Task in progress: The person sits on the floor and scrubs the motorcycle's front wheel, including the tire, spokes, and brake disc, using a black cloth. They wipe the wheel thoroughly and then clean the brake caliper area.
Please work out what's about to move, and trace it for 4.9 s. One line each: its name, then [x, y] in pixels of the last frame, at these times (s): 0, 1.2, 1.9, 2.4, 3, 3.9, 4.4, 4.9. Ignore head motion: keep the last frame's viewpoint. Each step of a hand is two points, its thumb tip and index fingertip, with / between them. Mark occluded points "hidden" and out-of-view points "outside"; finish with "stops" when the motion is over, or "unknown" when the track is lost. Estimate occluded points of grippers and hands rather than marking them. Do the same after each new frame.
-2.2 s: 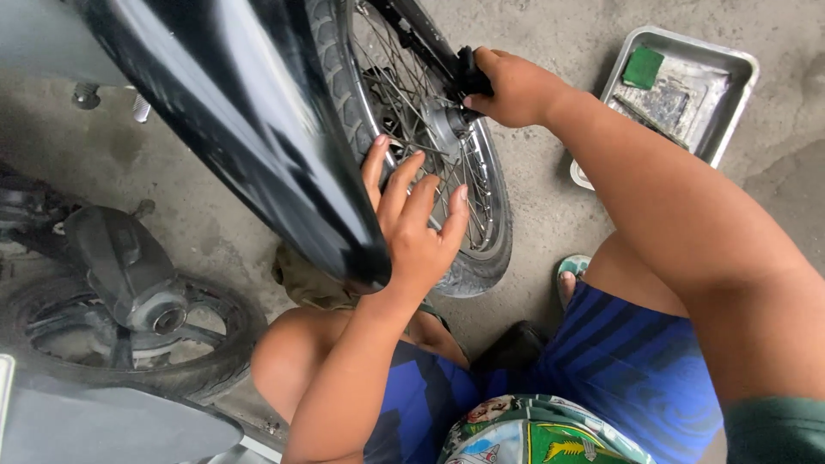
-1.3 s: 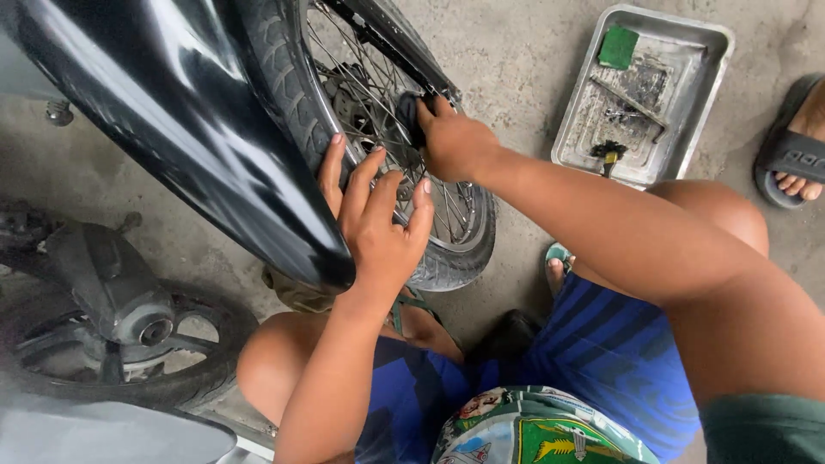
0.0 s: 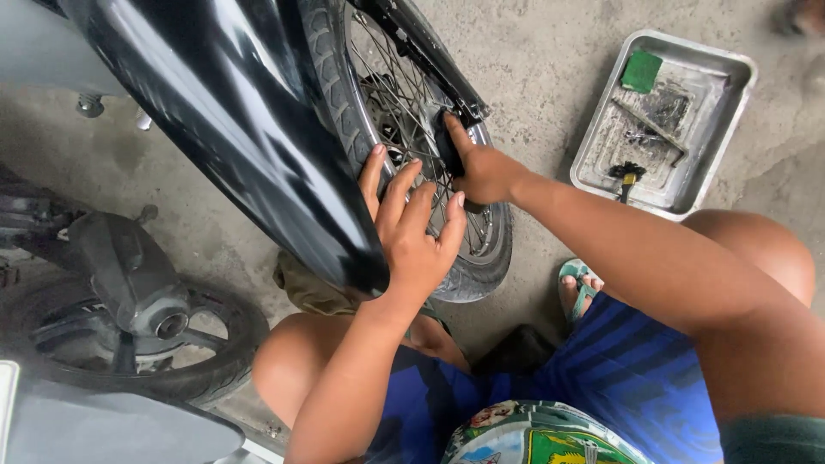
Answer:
black cloth: [450, 150] [454, 170] [432, 144] [457, 163] [447, 153] [436, 136] [467, 153] [473, 161]
spoked motorcycle front wheel: [410, 134] [436, 127] [430, 127] [438, 125] [443, 122] [458, 114] [453, 116] [451, 117]
left hand: [458, 190]/[433, 188] [472, 190]/[445, 185] [471, 192]/[446, 186] [474, 192]/[449, 186] [477, 191]/[450, 185] [484, 187]/[453, 186] [462, 188]/[452, 184] [464, 188]/[455, 188]
right hand: [458, 181]/[448, 117] [448, 182]/[429, 138] [437, 164]/[419, 107] [463, 177]/[450, 155] [455, 161]/[444, 143] [444, 154]/[437, 143] [484, 176]/[472, 158] [475, 142]/[462, 139]

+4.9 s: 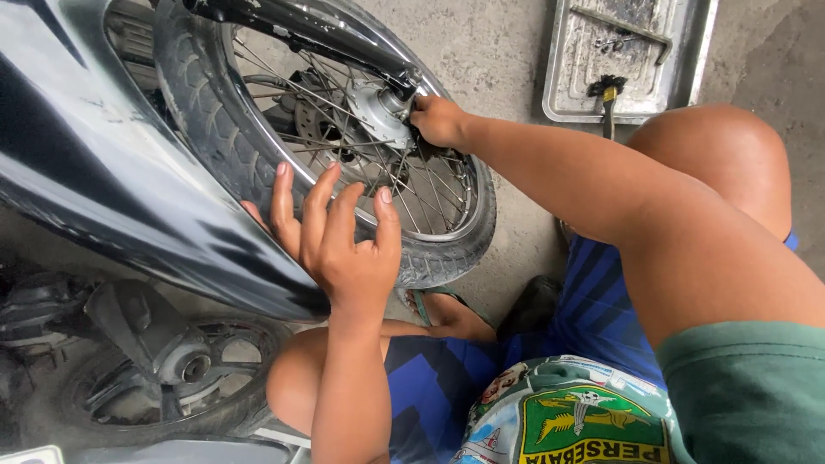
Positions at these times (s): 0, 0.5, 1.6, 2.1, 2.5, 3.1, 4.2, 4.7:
black cloth: [423, 139] [410, 144] [394, 130] [405, 138] [451, 151] [409, 123] [450, 272] [513, 140]
spoked motorcycle front wheel: [335, 122] [327, 129] [337, 124] [333, 131] [332, 130] [332, 125] [409, 158] [329, 136]
left hand: [375, 191]/[368, 193] [378, 192]/[366, 194] [376, 189]/[363, 189] [372, 188]/[361, 192] [373, 187]/[362, 191] [378, 190]/[364, 193] [458, 162]/[431, 118] [446, 153]/[437, 96]
right hand: [417, 120]/[406, 120] [413, 158]/[406, 148] [434, 159]/[390, 123] [443, 159]/[394, 123] [474, 134]/[485, 140] [419, 155]/[417, 104] [517, 322]/[524, 299] [493, 145]/[509, 125]

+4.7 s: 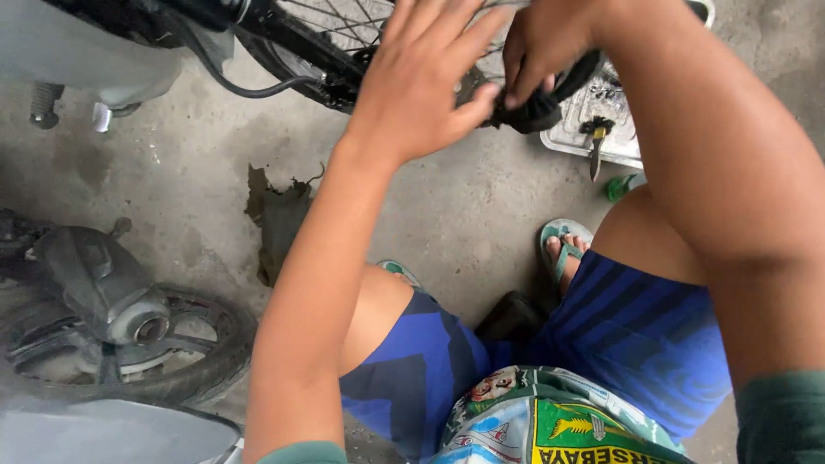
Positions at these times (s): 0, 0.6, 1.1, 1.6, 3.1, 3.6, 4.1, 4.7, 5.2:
black cloth: [535, 110] [402, 141] [373, 185] [370, 119] hidden [401, 99] [282, 133] [352, 136] [424, 139]
spoked motorcycle front wheel: [387, 39] [435, 91] [435, 91] [435, 91] [435, 91] [435, 91] [435, 91] [375, 94] [357, 119]
left hand: [490, 80]/[503, 10] [416, 142]/[417, 150] [369, 186]/[362, 187] [369, 117]/[363, 116] unknown
right hand: [517, 109]/[532, 98] [441, 124]/[400, 78] [476, 141]/[458, 119] [594, 161]/[572, 169] [535, 208]/[540, 200] [520, 184]/[530, 193] [566, 139]/[568, 136] [370, 146]/[342, 77] [336, 101]/[312, 81]

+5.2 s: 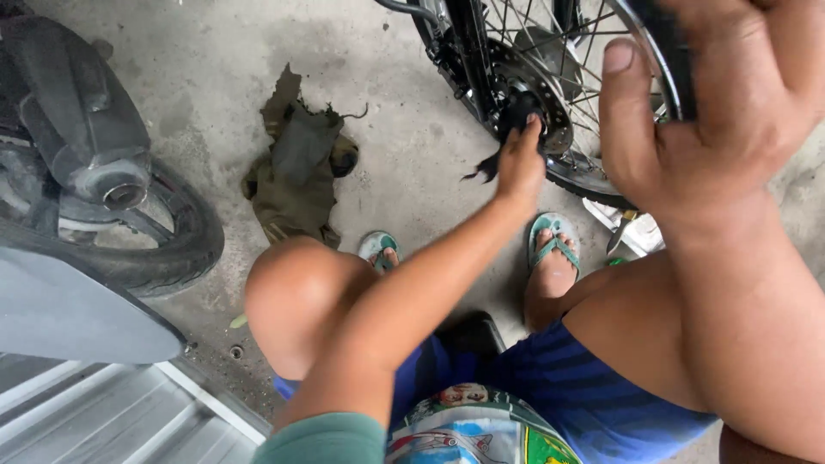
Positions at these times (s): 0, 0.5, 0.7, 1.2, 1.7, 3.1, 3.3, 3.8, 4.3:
black cloth: [508, 131] [516, 131] [517, 132] [495, 146] [501, 138] [493, 78] [402, 48] [447, 79] [446, 84]
spoked motorcycle front wheel: [567, 77] [566, 54] [572, 48] [528, 30] [528, 30] [528, 30] [528, 30] [530, 39] [534, 44]
left hand: [530, 128]/[543, 134] [558, 140]/[575, 161] [555, 125]/[566, 168] [554, 136]/[563, 124] [550, 144]/[563, 129] [480, 71]/[479, 78] [432, 52]/[425, 44] [470, 94]/[459, 84] [471, 88]/[484, 98]
right hand: [622, 45]/[651, 6] outside outside [502, 158]/[496, 126] [505, 137]/[500, 104] [567, 66]/[571, 38] [518, 110]/[526, 56] [521, 123]/[521, 50] [529, 114]/[521, 51]

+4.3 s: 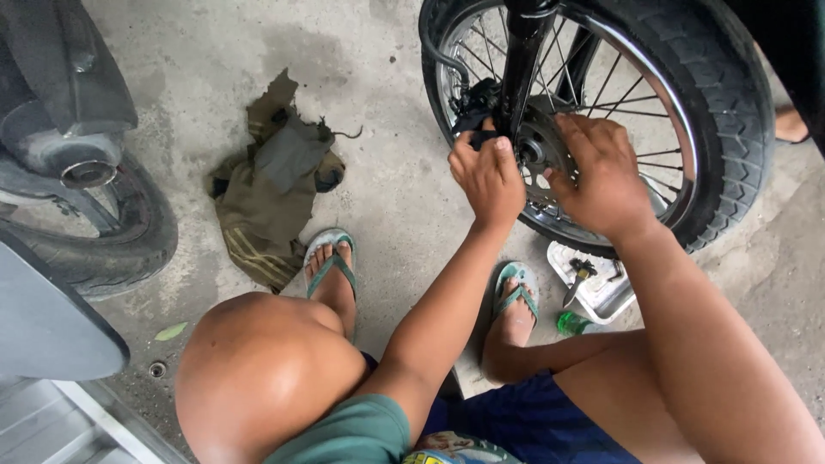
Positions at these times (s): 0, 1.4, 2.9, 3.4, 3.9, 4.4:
black cloth: [477, 129] [468, 122] [524, 182] [519, 181] [494, 189] [519, 191]
left hand: [504, 140]/[508, 150] [486, 126]/[455, 131] [566, 180]/[545, 156] [556, 173]/[529, 148] [529, 207]/[523, 174] [557, 211]/[548, 172]

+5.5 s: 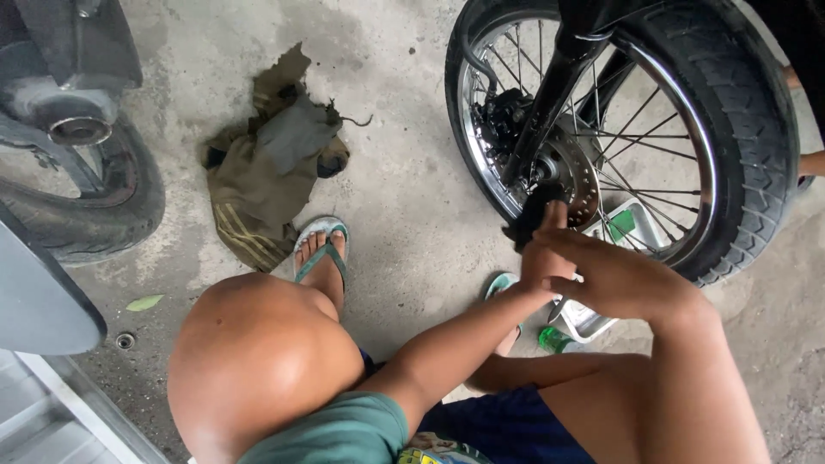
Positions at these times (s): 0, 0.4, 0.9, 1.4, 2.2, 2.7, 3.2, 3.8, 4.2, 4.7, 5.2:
black cloth: [534, 214] [530, 206] [619, 184] [612, 168] [447, 121] [467, 118] [464, 108] [580, 131] [572, 131] [572, 148] [564, 146]
spoked motorcycle front wheel: [619, 135] [619, 135] [619, 135] [619, 135] [619, 135] [611, 141] [606, 129] stops
left hand: [571, 239]/[557, 200] [562, 245]/[556, 209] [632, 212]/[637, 196] [607, 179]/[588, 176] [461, 133]/[454, 125] [474, 127]/[464, 114] [464, 113]/[458, 101] [555, 150]/[568, 125] [560, 149]/[576, 127] [564, 181]/[578, 163] [544, 161]/[543, 137]
right hand: [553, 282]/[544, 234] [567, 243]/[556, 198] [663, 163]/[636, 188] [669, 166]/[664, 169] [546, 182]/[552, 164] [552, 173]/[577, 121] [583, 168]/[591, 164] [584, 181]/[587, 175] [581, 187]/[585, 171] [594, 185]/[595, 158] [603, 175]/[596, 155]

